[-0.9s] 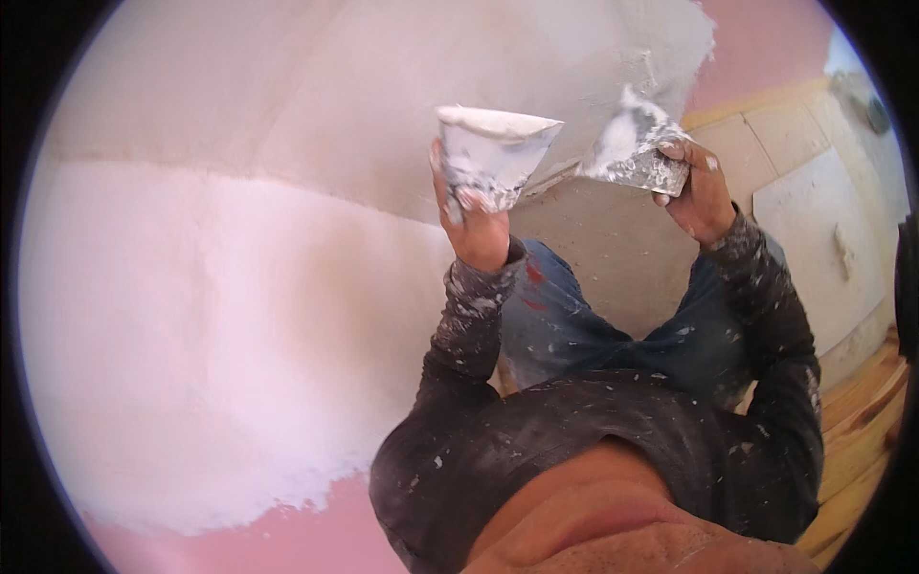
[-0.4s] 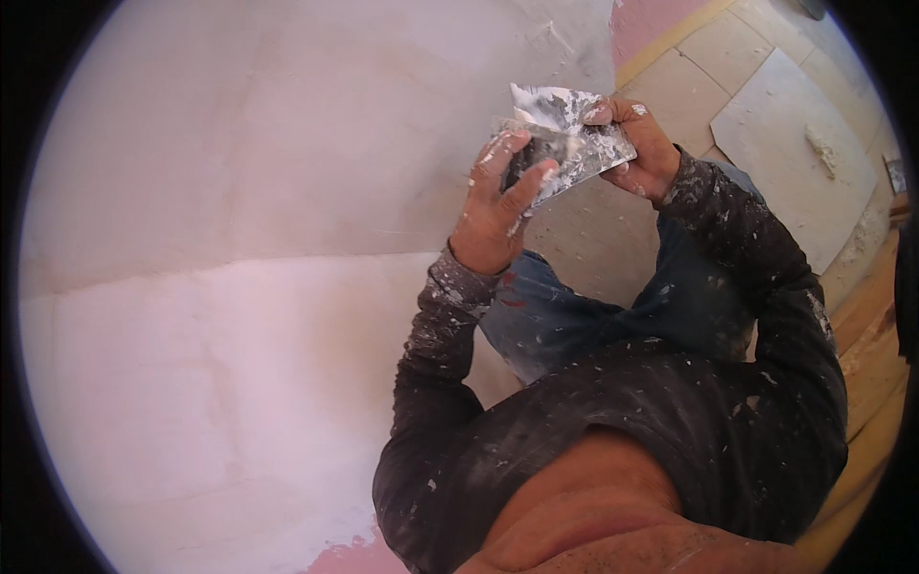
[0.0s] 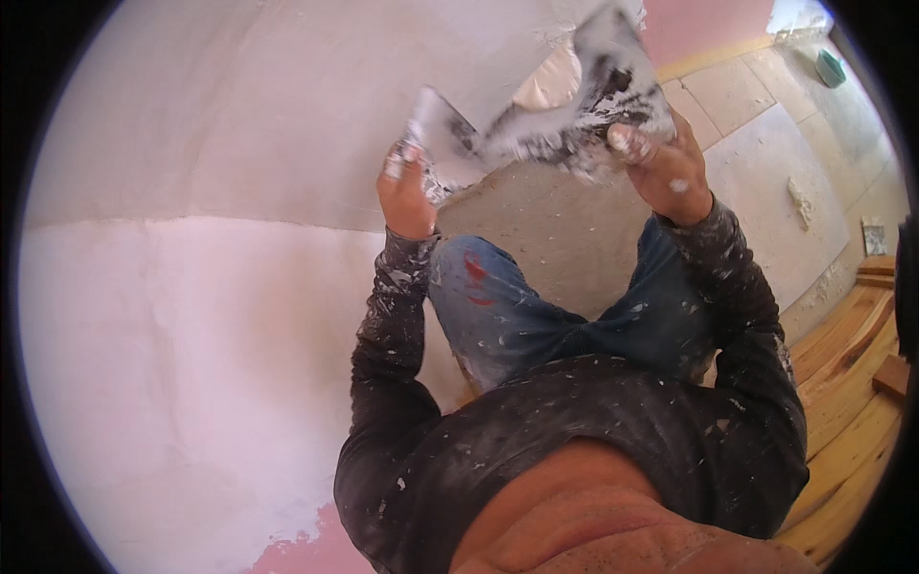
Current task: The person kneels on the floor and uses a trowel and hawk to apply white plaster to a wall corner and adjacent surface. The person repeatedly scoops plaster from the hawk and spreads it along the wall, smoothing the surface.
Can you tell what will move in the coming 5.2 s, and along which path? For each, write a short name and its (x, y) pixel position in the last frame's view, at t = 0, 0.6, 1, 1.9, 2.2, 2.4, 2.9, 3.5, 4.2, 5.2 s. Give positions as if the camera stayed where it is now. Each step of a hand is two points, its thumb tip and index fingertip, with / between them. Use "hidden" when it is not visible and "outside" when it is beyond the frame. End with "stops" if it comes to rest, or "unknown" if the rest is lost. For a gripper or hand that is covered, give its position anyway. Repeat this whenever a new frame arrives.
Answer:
smaller plaster-smeared metal putty knife: (445, 141) (457, 124) (551, 121) (448, 142) (464, 143) (448, 149) (421, 239) (445, 219) (364, 181) (433, 226)
wide metal taping knife: (592, 100) (556, 88) (550, 57) (546, 95) (522, 133) (559, 154) (549, 129) (551, 135) (540, 134) (542, 141)
left hand: (431, 158)/(434, 137) (405, 127)/(432, 94) (493, 126)/(521, 95) (423, 155)/(427, 137) (454, 156)/(458, 133) (407, 160)/(412, 134) (412, 246)/(413, 238) (434, 220)/(438, 210) (342, 182)/(347, 170) (424, 230)/(423, 222)
right hand: (622, 130)/(598, 110) (583, 114)/(575, 66) (556, 129)/(556, 83) (582, 133)/(574, 116) (571, 158)/(535, 133) (592, 158)/(585, 145) (577, 159)/(578, 151) (573, 161)/(585, 159) (570, 166)/(589, 168) (567, 166)/(583, 169)

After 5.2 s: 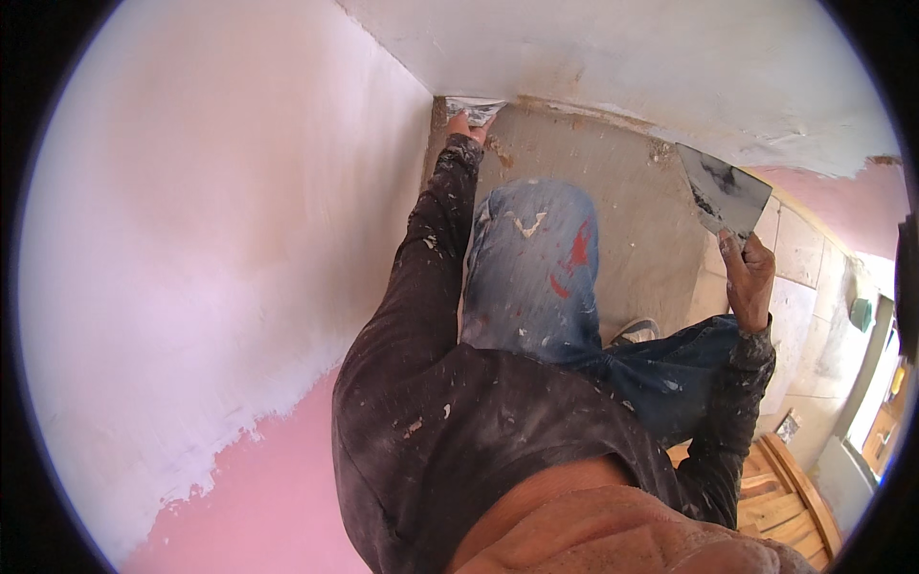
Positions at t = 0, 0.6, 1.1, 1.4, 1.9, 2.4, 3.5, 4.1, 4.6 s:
smaller plaster-smeared metal putty knife: (475, 112) (413, 31) (449, 118) (462, 117) (461, 92) (413, 16) (809, 193) (567, 66) (499, 121)
wide metal taping knife: (724, 191) (744, 204) (732, 202) (723, 187) (725, 192) (740, 202) (814, 267) (742, 158) (727, 165)
left hand: (464, 109)/(467, 100) (390, 19)/(399, 15) (434, 116)/(435, 110) (447, 118)/(449, 113) (441, 85)/(447, 79) (381, 6)/outside (729, 200)/(828, 259) (484, 32)/(530, 1) (479, 121)/(489, 116)
right hand: (728, 237)/(729, 248) (742, 256)/(742, 258) (735, 248)/(732, 240) (725, 232)/(722, 229) (728, 237)/(726, 236) (740, 258)/(741, 255) (851, 272)/(842, 241) (763, 204)/(754, 160) (735, 200)/(737, 164)

